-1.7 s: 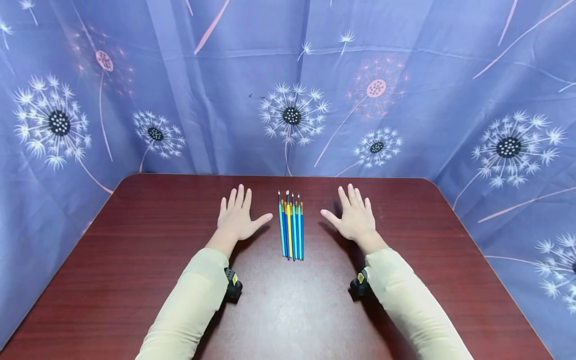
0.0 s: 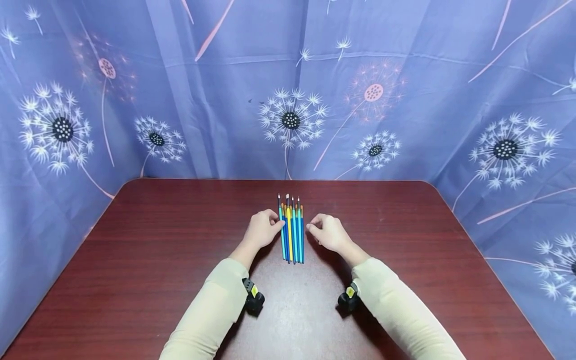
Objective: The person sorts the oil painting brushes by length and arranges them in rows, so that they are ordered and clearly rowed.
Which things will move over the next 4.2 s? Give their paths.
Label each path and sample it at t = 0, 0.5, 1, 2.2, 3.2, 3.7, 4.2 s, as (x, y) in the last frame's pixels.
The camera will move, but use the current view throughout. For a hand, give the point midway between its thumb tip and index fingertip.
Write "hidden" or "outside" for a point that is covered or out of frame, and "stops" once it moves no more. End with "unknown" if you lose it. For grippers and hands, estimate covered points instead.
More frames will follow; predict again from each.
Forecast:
short blue paintbrush: (302, 234) (302, 234) (303, 234) (309, 228) (317, 218) (322, 212) (326, 207)
right hand: (311, 227) (306, 233) (307, 233) (314, 231) (319, 218) (325, 213) (328, 209)

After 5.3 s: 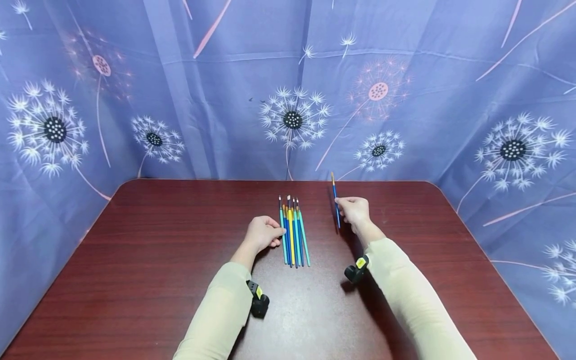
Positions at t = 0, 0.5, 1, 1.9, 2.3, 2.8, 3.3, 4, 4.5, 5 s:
right hand: (339, 201) (340, 200) (342, 200) (342, 201) (342, 202) (343, 202) (345, 199) (338, 201) (324, 207) (312, 216)

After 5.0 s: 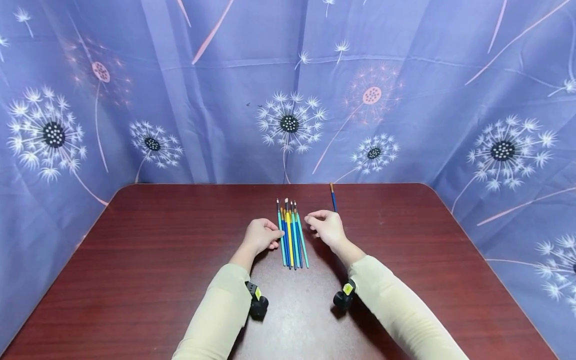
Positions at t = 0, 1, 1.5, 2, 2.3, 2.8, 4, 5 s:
long teal paintbrush: (301, 234) (301, 235) (303, 234) (306, 231) (307, 230) (310, 230) (321, 233) (338, 245)
right hand: (309, 218) (304, 229) (303, 227) (307, 230) (307, 229) (313, 228) (323, 231) (342, 244)

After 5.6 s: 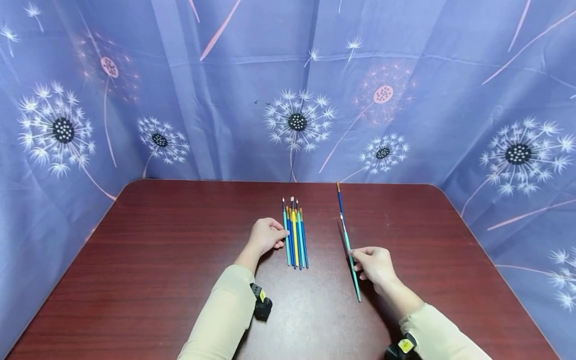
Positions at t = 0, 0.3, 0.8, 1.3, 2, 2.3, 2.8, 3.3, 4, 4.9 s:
long teal paintbrush: (350, 256) (354, 260) (362, 267) (362, 268) (365, 271) (367, 271) stops
right hand: (353, 253) (356, 257) (359, 264) (360, 265) (361, 266) (360, 266) (360, 265) (360, 262) (352, 249) (327, 236)

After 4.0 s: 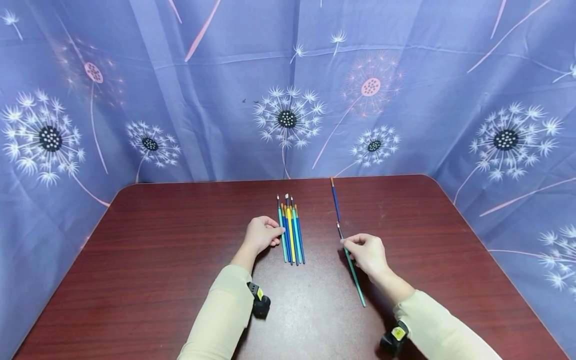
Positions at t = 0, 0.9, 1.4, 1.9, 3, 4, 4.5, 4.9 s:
short blue paintbrush: (301, 235) (301, 235) (301, 235) (301, 235) (303, 233) (307, 228) (308, 225) (309, 222)
right hand: (347, 243) (322, 232) (310, 227) (305, 222) (304, 231) (308, 228) (310, 225) (311, 223)

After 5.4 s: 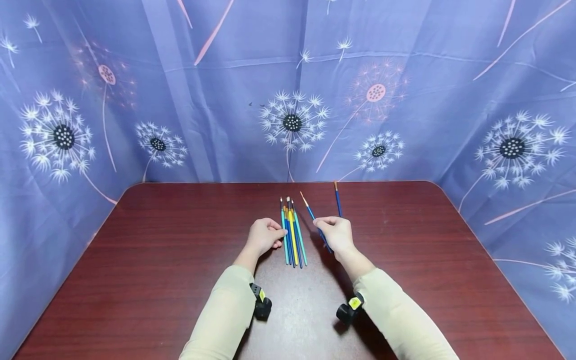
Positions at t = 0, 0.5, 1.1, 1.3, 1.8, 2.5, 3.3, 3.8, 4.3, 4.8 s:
short blue paintbrush: (316, 222) (325, 219) (340, 216) (344, 217) (350, 211) (347, 208) (344, 206) stops
right hand: (318, 222) (327, 218) (342, 217) (346, 215) (353, 208) (349, 202) stops

